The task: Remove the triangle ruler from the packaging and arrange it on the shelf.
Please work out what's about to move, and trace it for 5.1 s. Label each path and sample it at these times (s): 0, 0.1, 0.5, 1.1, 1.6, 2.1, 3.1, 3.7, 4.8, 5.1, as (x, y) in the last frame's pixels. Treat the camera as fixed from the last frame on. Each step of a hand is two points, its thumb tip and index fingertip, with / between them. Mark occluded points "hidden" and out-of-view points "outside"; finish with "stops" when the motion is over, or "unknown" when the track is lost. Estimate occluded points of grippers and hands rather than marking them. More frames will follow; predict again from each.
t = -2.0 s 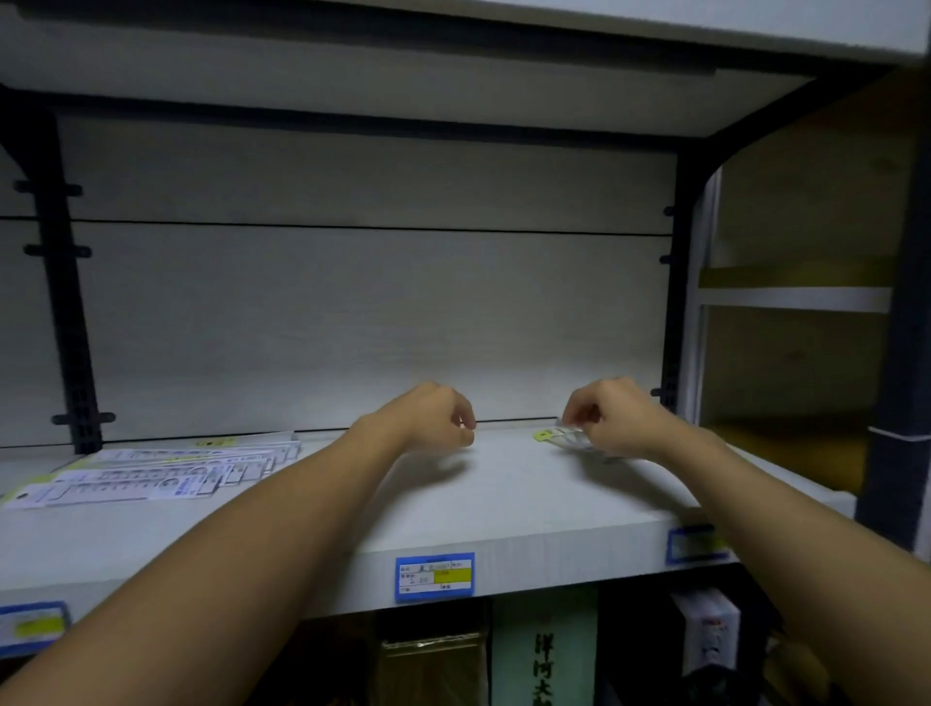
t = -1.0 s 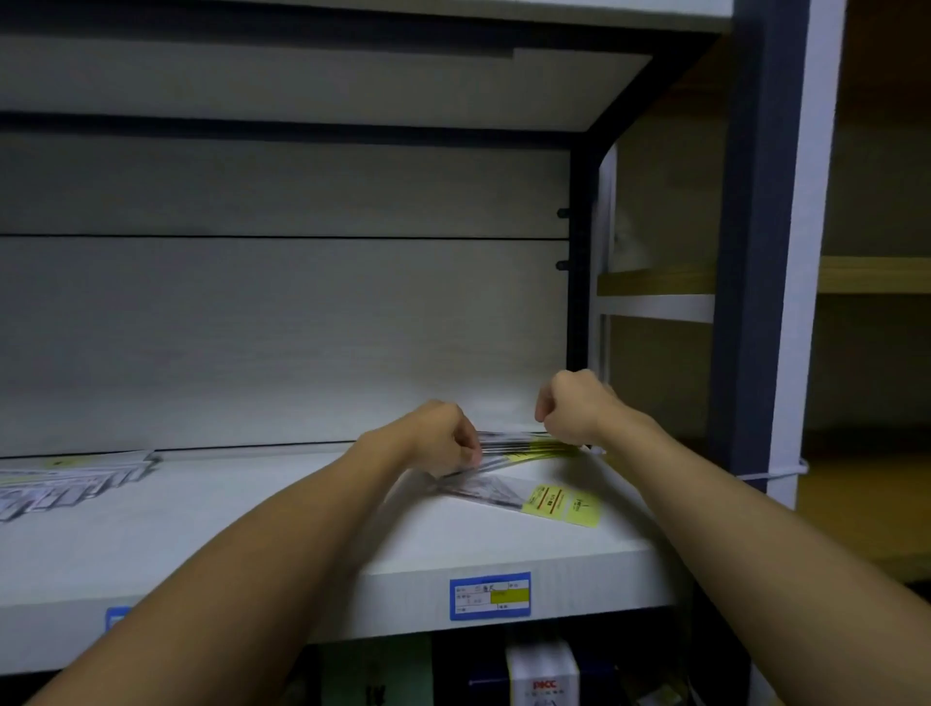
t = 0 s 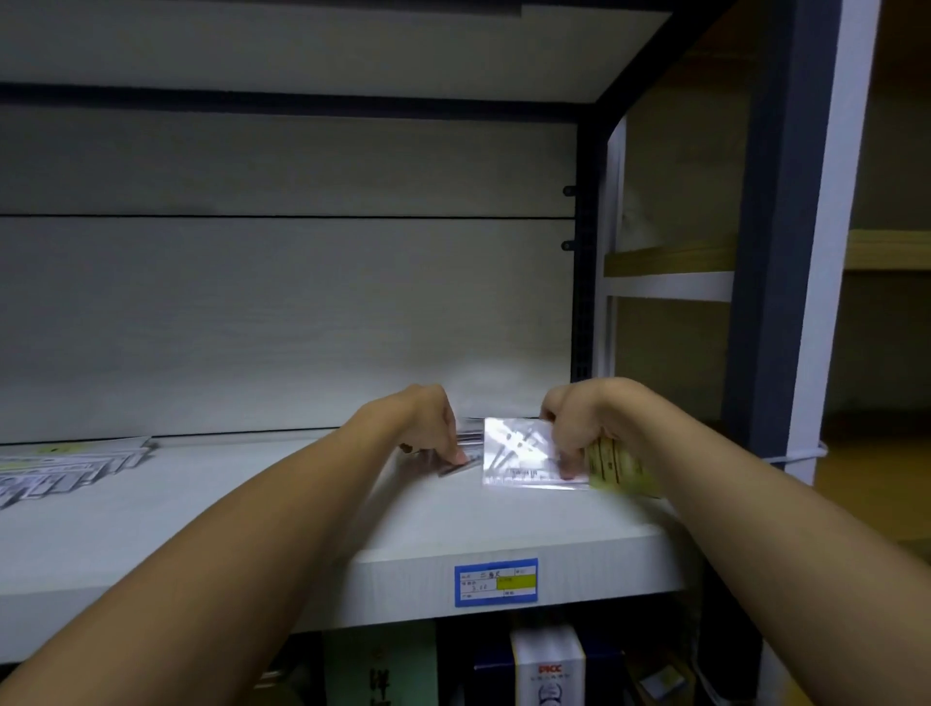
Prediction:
triangle ruler pack with yellow header: (560, 456) (568, 436) (573, 408) (568, 398) (471, 371) (376, 349) (307, 410) (300, 441) hidden hidden
triangle ruler pack with yellow header: (474, 461) (491, 456) (489, 453) (454, 412) (353, 410) (296, 417) (316, 453) (316, 453) hidden hidden
left hand: (464, 463)/(444, 456) (464, 468)/(446, 456) (464, 475)/(446, 452) (409, 400)/(426, 397) (311, 396)/(328, 393) (268, 407)/(279, 402) (242, 395)/(256, 399) (239, 393)/(252, 388) (486, 386)/(494, 391) (500, 417)/(503, 421)
right hand: (565, 470)/(555, 425) (566, 443)/(557, 409) (551, 384)/(561, 385) (557, 373)/(561, 378) (471, 358)/(472, 360) (392, 341)/(395, 337) (319, 409)/(324, 409) (289, 427)/(321, 420) (550, 360)/(548, 370) (570, 342)/(569, 351)

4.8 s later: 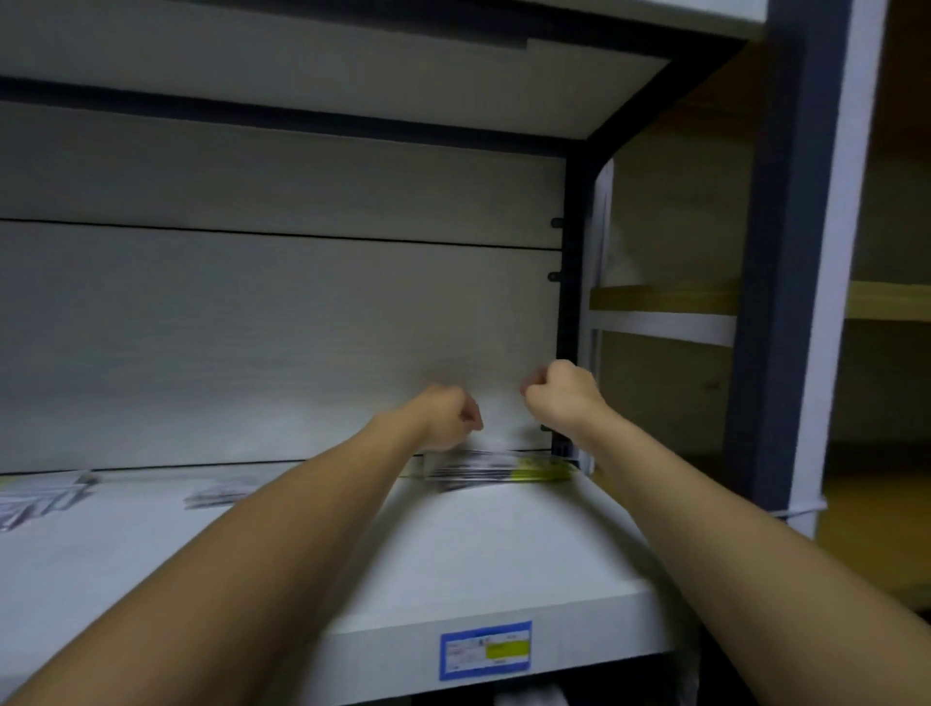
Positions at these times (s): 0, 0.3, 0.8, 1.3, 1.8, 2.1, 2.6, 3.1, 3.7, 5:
straight ruler in white sleeve: hidden (492, 460) (468, 420) (403, 405) (392, 414) (388, 412) (320, 409) (215, 395) (165, 411) outside
triangle ruler pack with yellow header: hidden hidden (496, 467) (479, 467) (493, 446) (511, 429) (447, 421) (293, 453) (266, 483) (266, 483)
left hand: (471, 419)/(479, 423) (484, 452)/(487, 455) (437, 418)/(443, 417) (369, 405)/(377, 404) (357, 416)/(367, 416) (352, 414)/(363, 415) (280, 410)/(290, 415) (149, 396)/(159, 401) (92, 411)/(94, 416) outside
right hand: (539, 394)/(536, 404) (560, 376)/(559, 386) (552, 385)/(552, 394) (474, 466)/(474, 442) (497, 437)/(494, 443) (511, 422)/(506, 425) (445, 416)/(445, 418) (293, 453)/(291, 443) (252, 439)/(278, 408) (36, 434)/(69, 405)

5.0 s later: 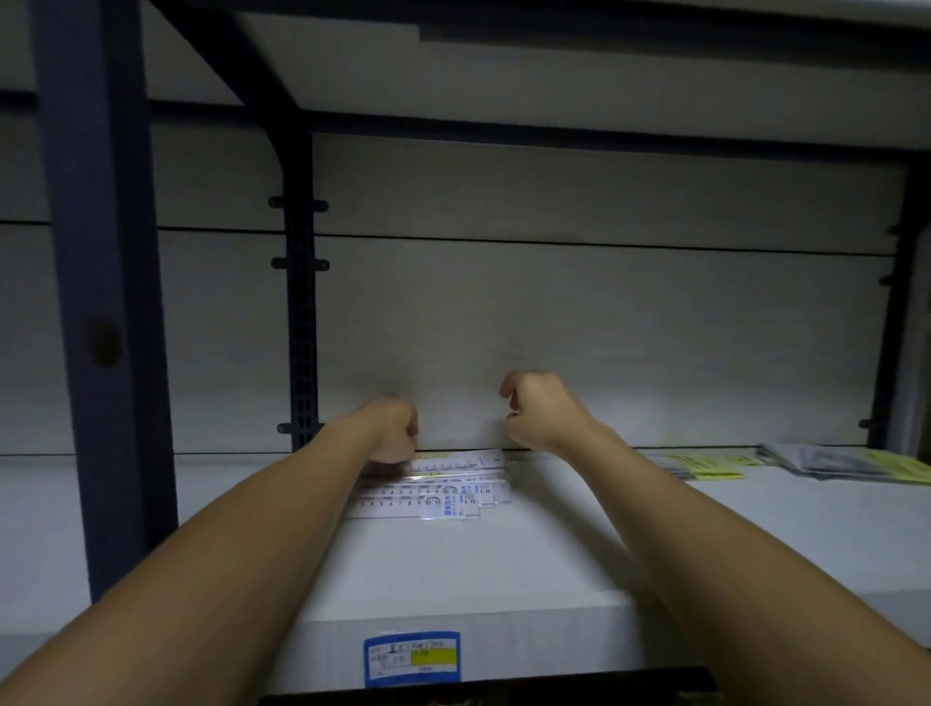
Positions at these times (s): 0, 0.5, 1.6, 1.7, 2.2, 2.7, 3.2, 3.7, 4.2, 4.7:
triangle ruler pack with yellow header: (858, 461) (858, 461) (858, 461) (858, 461) (858, 461) (868, 459) (806, 414) (773, 421) (766, 416) (726, 401)
triangle ruler pack with yellow header: hidden hidden hidden hidden hidden hidden (864, 460) (844, 460) (896, 447) (862, 423)
left hand: (404, 443)/(413, 433) (476, 418)/(487, 407) (661, 431)/(651, 422) (671, 428)/(661, 420) (800, 429)/(781, 426) (854, 471)/(835, 432) (772, 402)/(783, 399) (747, 411)/(750, 400) (742, 410)/(743, 398) (706, 389)/(708, 375)
right hand: (519, 418)/(505, 395) (571, 425)/(558, 403) (722, 423)/(698, 411) (742, 425)/(716, 413) (912, 398)/(871, 389) outside/(912, 387) (885, 430)/(859, 420) (836, 469)/(816, 431) (871, 451)/(857, 426) (821, 405)/(809, 397)

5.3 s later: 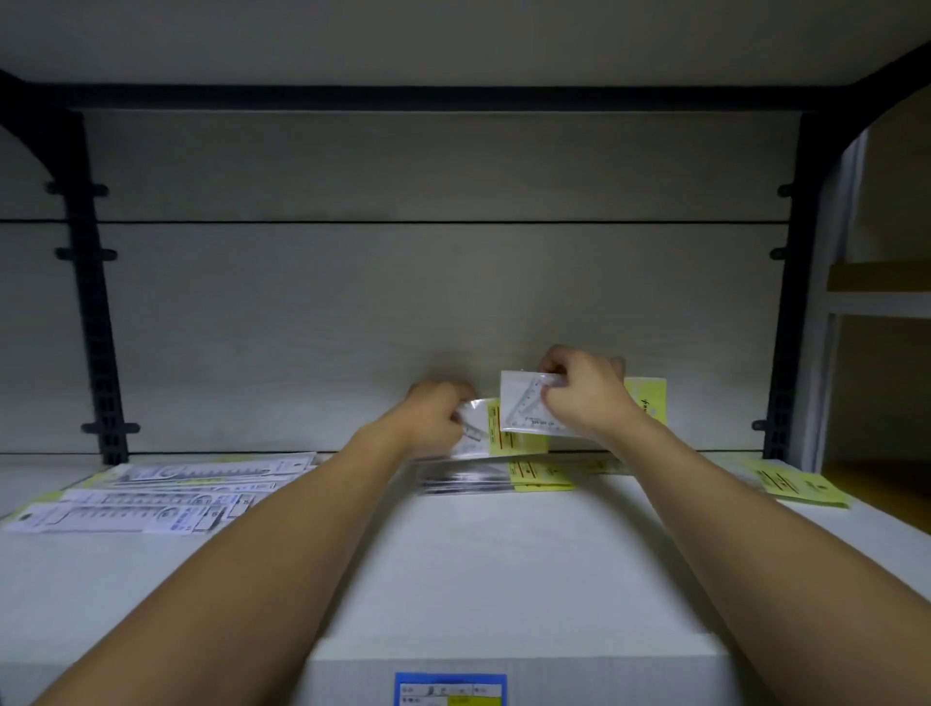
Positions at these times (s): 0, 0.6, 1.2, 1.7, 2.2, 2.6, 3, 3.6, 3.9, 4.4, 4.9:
triangle ruler pack with yellow header: (480, 428) (483, 455) (438, 471) hidden hidden hidden hidden hidden hidden hidden hidden
triangle ruler pack with yellow header: (582, 405) (547, 430) (521, 452) (513, 477) stops
triangle ruler pack with yellow header: (756, 480) (756, 480) (756, 480) (756, 480) (756, 480) (756, 480) (744, 474) (723, 413) (714, 416) (710, 411) (618, 399)
triangle ruler pack with yellow header: hidden hidden hidden hidden hidden hidden hidden (703, 477) (708, 478) (726, 469) (662, 454)
left hand: (448, 422)/(472, 411) (455, 442)/(465, 420) (438, 431)/(457, 414) (469, 416)/(477, 408) (611, 413)/(617, 411) (680, 447)/(681, 440) (688, 459)/(687, 435) (624, 411)/(632, 405) (622, 414)/(626, 407) (618, 410)/(622, 407) (551, 396)/(550, 388)
right hand: (560, 383)/(544, 374) (523, 411)/(512, 405) (491, 432)/(487, 420) (499, 423)/(503, 406) (662, 415)/(648, 406) (735, 446)/(709, 429) (743, 429)/(726, 405) (704, 468)/(705, 454) (703, 479)/(701, 460) (729, 454)/(701, 434) (664, 432)/(632, 424)

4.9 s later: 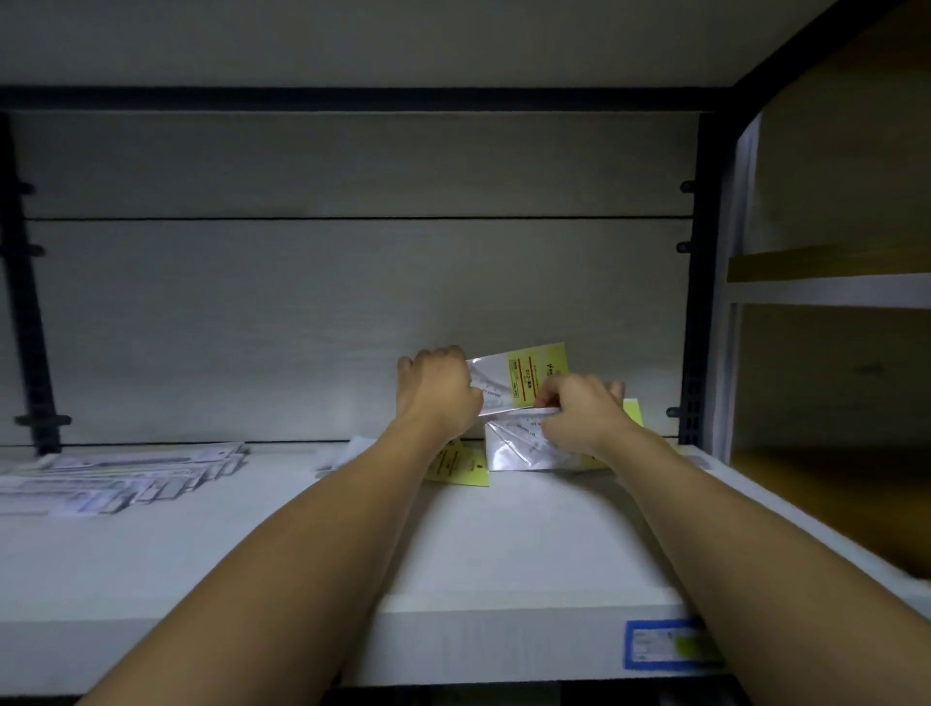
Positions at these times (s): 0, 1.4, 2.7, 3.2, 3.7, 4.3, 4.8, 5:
triangle ruler pack with yellow header: (495, 381) (404, 448) hidden hidden hidden hidden hidden hidden
triangle ruler pack with yellow header: (560, 438) (493, 384) (407, 459) stops
straight ruler in yellow-labelled sleeve: hidden (608, 457) (608, 457) (608, 457) (584, 423) (543, 390) stops
triangle ruler pack with yellow header: hidden hidden hidden hidden (621, 461) (615, 464) (631, 450) (642, 438)
left hand: (458, 383)/(457, 376) (383, 434)/(388, 429) (412, 396)/(427, 388) (556, 432)/(573, 434) (553, 417)/(556, 416) (515, 392)/(513, 384) (525, 403)/(526, 389) (520, 407)/(523, 394)
right hand: (563, 417)/(536, 410) (500, 379)/(494, 363) (560, 386)/(544, 370) (657, 414)/(632, 394) (672, 415)/(664, 410) (612, 461)/(623, 433) (629, 460)/(622, 440) (628, 430)/(627, 420)

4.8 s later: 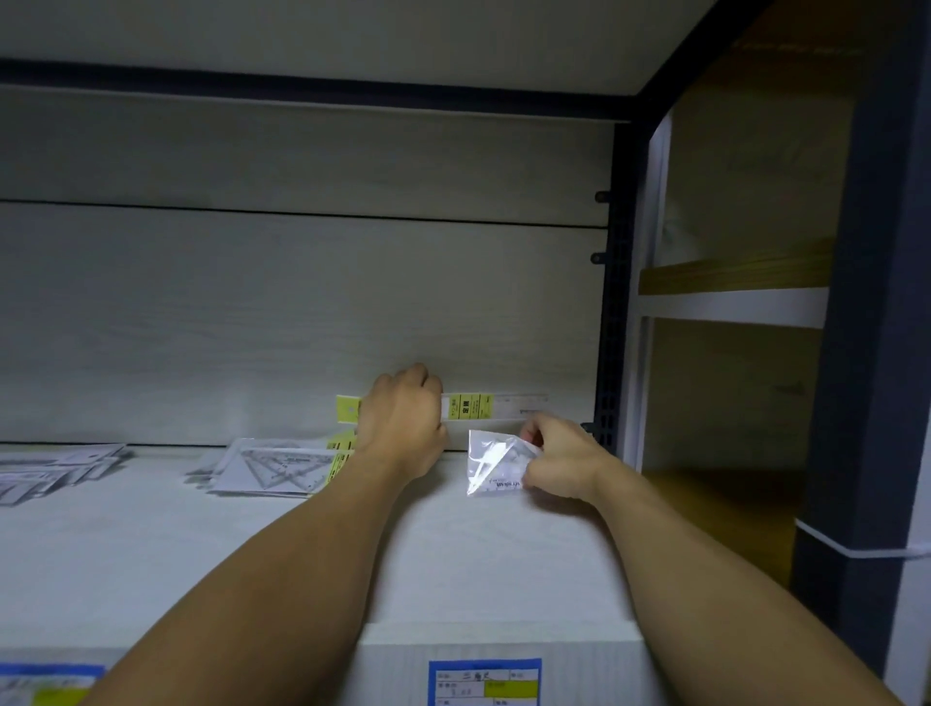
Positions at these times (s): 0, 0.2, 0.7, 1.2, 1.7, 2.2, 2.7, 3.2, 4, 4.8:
straight ruler in yellow-labelled sleeve: (444, 406) (443, 402) (445, 404) (318, 383) (195, 379) (208, 401) (142, 393) outside outside outside
triangle ruler pack with yellow header: (531, 464) (541, 452) (548, 441) (484, 446) (329, 460) (305, 470) stops
left hand: (422, 412)/(427, 397) (419, 416)/(426, 402) (420, 404)/(435, 397) (300, 368)/(311, 370) (175, 383)/(191, 378) (182, 405)/(195, 401) (121, 391)/(133, 388) outside (8, 384)/(36, 385) (215, 411)/(224, 410)
right hand: (528, 475)/(523, 453) (529, 443)/(527, 433) (528, 424)/(524, 428) (462, 433)/(460, 435) (312, 453)/(320, 450) (282, 452)/(328, 385) (277, 418)/(294, 387) (175, 391)/(214, 356) (180, 421)/(190, 390) (340, 413)/(338, 379)

